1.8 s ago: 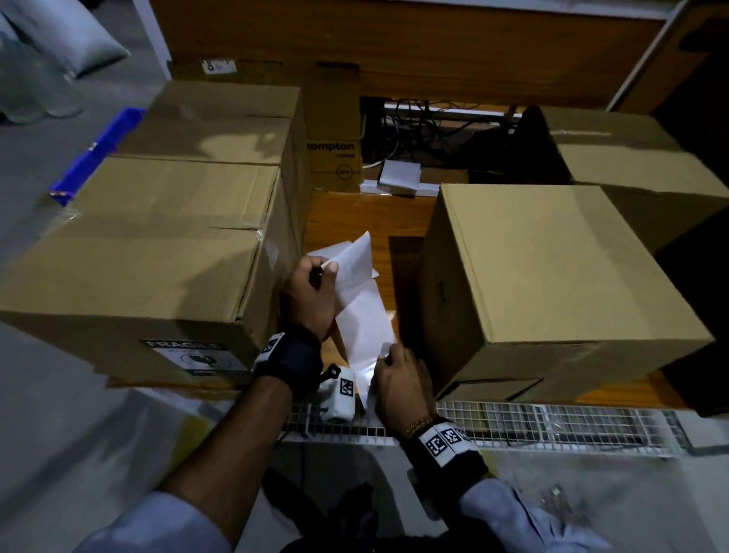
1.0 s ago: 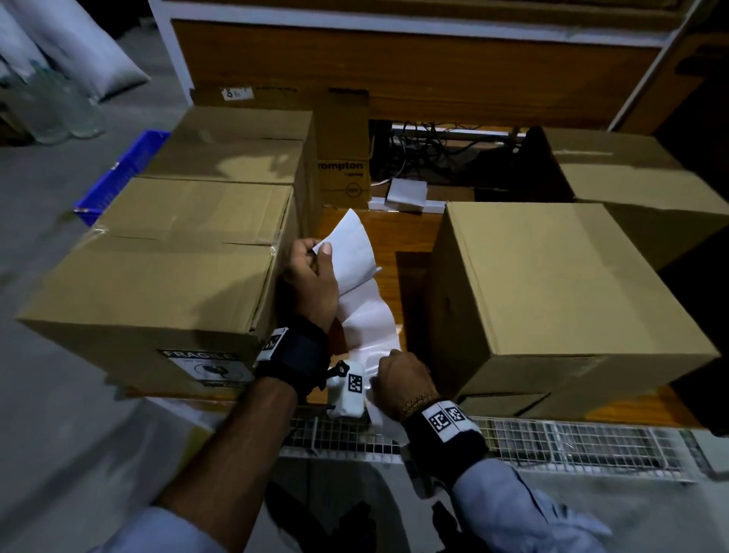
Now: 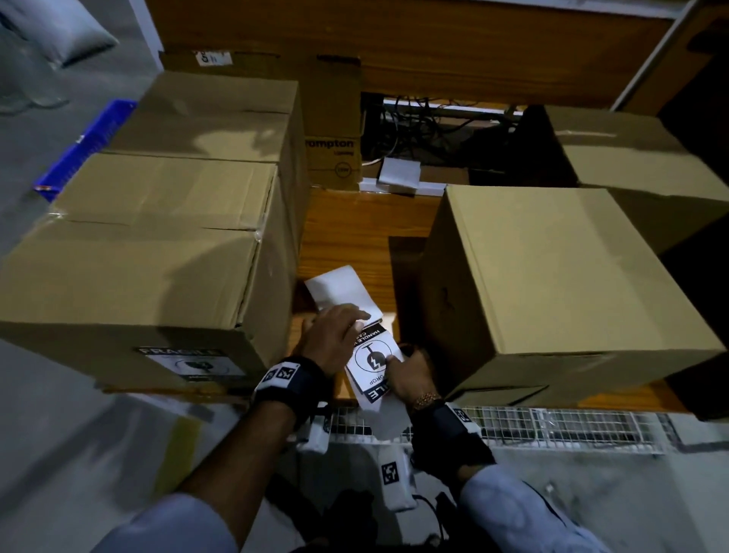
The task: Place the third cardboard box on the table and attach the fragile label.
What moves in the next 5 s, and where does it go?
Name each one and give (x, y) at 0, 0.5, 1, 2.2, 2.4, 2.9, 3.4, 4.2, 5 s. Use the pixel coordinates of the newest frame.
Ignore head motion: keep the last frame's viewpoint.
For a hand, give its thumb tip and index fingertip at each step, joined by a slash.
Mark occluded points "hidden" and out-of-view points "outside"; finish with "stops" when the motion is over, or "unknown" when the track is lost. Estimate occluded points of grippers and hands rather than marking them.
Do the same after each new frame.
black and white fragile label: (371, 359) (372, 365) (374, 374) (485, 245) (570, 199) (689, 179) (620, 228) (567, 244) (564, 245)
white strip of label backing paper: (351, 308) (354, 310) (358, 316) (429, 346) stops
left hand: (364, 319)/(371, 315) (342, 339)/(368, 315) (351, 325)/(358, 300) (428, 220)/(425, 212) (491, 176)/(494, 164) (647, 213)/(604, 193) (582, 163)/(567, 148) (540, 244)/(549, 192) (546, 262)/(544, 200)
right hand: (396, 360)/(402, 355) (389, 359)/(390, 357) (389, 369)/(392, 374) (504, 262)/(588, 161) (626, 213)/outside (707, 216)/(675, 223) (644, 238)/(645, 243) (608, 246)/(606, 254) (609, 245)/(606, 247)

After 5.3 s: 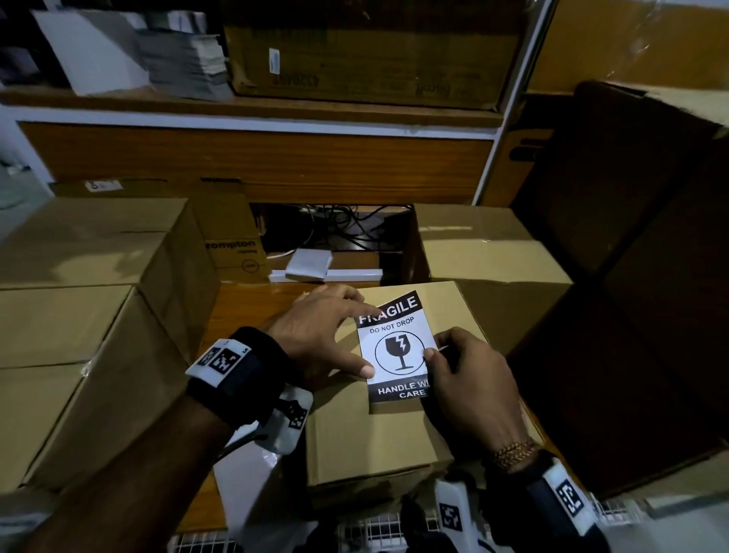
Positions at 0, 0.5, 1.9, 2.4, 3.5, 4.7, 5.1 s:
black and white fragile label: (396, 347) (396, 347) (426, 345) (427, 345) (425, 347) (429, 353) (428, 353)
left hand: (374, 369)/(380, 306) (375, 369)/(376, 297) (411, 371)/(403, 304) (414, 375)/(404, 305) (415, 382)/(399, 308) (418, 384)/(400, 311) (421, 396)/(400, 308)
right hand: (432, 344)/(433, 347) (432, 344)/(434, 349) (461, 342)/(462, 348) (460, 344)/(462, 346) (458, 340)/(470, 334) (437, 427)/(434, 408) (472, 420)/(469, 418)

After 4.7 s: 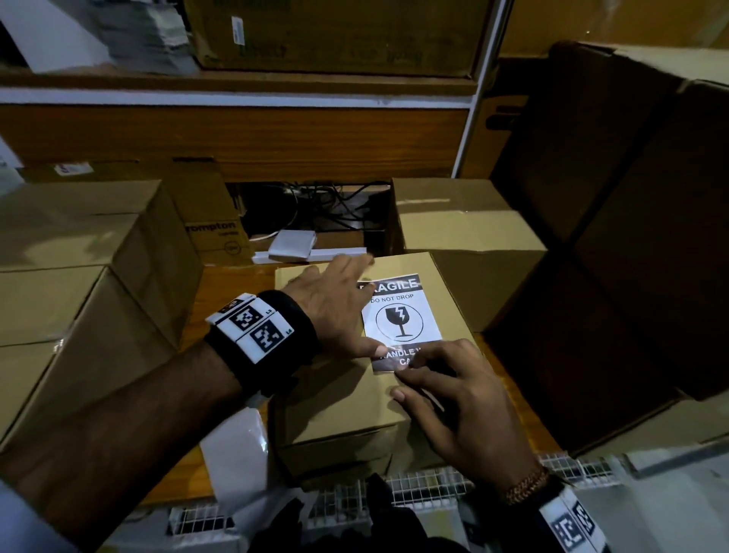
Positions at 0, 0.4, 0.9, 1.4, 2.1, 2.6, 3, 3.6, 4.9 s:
left hand: (387, 349)/(372, 282) (388, 360)/(372, 279) (409, 349)/(382, 283) (408, 360)/(375, 286) (407, 366)/(377, 284) (408, 365)/(380, 287) (399, 371)/(377, 285) (395, 370)/(375, 283) (392, 367)/(351, 267)
right hand: (401, 387)/(401, 371) (436, 380)/(435, 378) (467, 317)/(458, 308) (442, 375)/(421, 303) (415, 334)/(396, 292) (413, 327)/(398, 281) (427, 359)/(406, 323) (460, 378)/(433, 359) (435, 361)/(413, 269)

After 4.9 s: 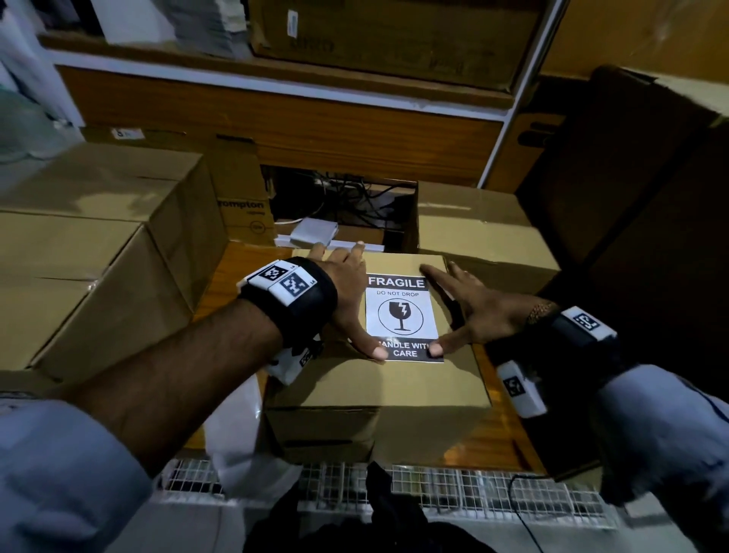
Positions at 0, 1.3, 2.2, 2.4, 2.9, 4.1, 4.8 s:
left hand: (386, 354)/(363, 257) (402, 345)/(393, 297) (386, 355)/(375, 282) (398, 332)/(396, 292) (390, 349)/(382, 276) (399, 348)/(388, 293) (390, 358)/(388, 281)
right hand: (429, 355)/(423, 267) (419, 330)/(409, 285) (425, 355)/(424, 277) (420, 324)/(416, 307) (422, 335)/(421, 283) (420, 337)/(411, 298) (419, 352)/(411, 284)

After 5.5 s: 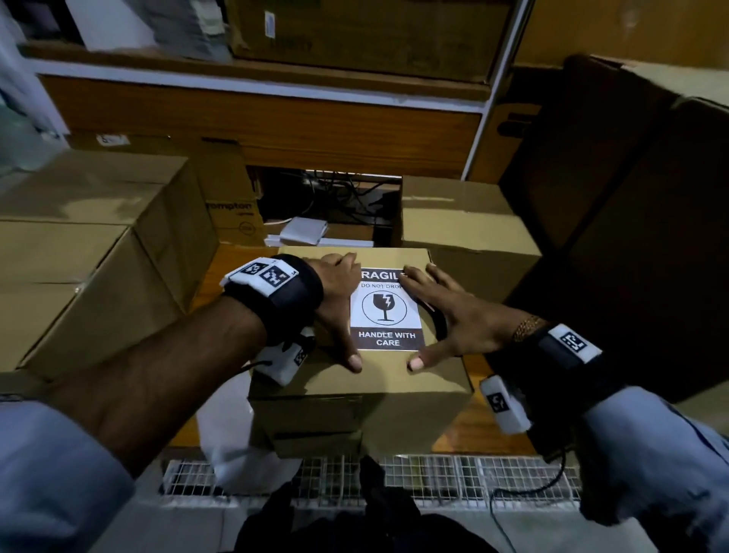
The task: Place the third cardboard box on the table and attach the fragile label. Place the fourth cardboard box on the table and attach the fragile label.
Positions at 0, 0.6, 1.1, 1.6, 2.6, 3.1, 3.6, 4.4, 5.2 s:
black and white fragile label: (385, 307) (385, 307) (384, 312) (333, 304) (286, 258) (289, 279) (277, 279) (248, 276) (245, 278)
cardboard box with green tape: (360, 356) (360, 356) (359, 353) (294, 331) (267, 230) (278, 232) (266, 233) (236, 233) (224, 237)
white strip of label backing paper: (230, 420) (230, 420) (230, 420) (230, 420) (230, 420) (228, 386) (225, 387) (227, 389) (216, 377)
left hand: (363, 361)/(359, 262) (316, 312)/(291, 262) (301, 352)/(286, 337) (210, 371)/(196, 327) (222, 297)/(184, 262) (228, 336)/(215, 326) (232, 377)/(215, 344) (232, 374)/(214, 341) (355, 277)/(355, 256)
right hand: (411, 364)/(402, 272) (401, 341)/(412, 284) (408, 349)/(448, 292) (354, 377)/(416, 282) (305, 290)/(337, 235) (314, 286)/(342, 252) (301, 293)/(323, 249) (274, 293)/(302, 244) (459, 279)/(487, 272)

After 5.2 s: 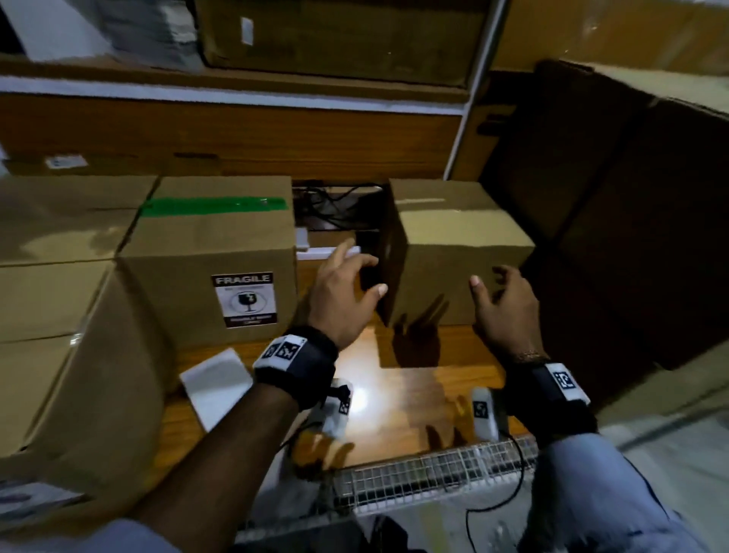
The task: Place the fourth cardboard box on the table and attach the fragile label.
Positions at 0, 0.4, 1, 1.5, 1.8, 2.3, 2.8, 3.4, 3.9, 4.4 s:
cardboard box with clear tape: (450, 251) (446, 251) (431, 265) (430, 305) (423, 317) (412, 288) (409, 259) (415, 300) (406, 309) (410, 302)
left hand: (381, 287)/(376, 266) (434, 256)/(396, 228) (392, 268)/(378, 244) (371, 297)/(342, 242) (368, 313)/(335, 264) (371, 336)/(325, 276) (371, 331)/(326, 280) (375, 353)/(333, 341) (396, 330)/(349, 305) (371, 293)/(349, 274)
right hand: (475, 277)/(496, 267) (494, 261)/(539, 238) (477, 283)/(536, 238) (478, 329)/(551, 256) (473, 341)/(545, 280) (472, 344)/(533, 281) (473, 341)/(537, 279) (461, 347)/(463, 281) (464, 347)/(497, 310) (479, 318)/(507, 264)

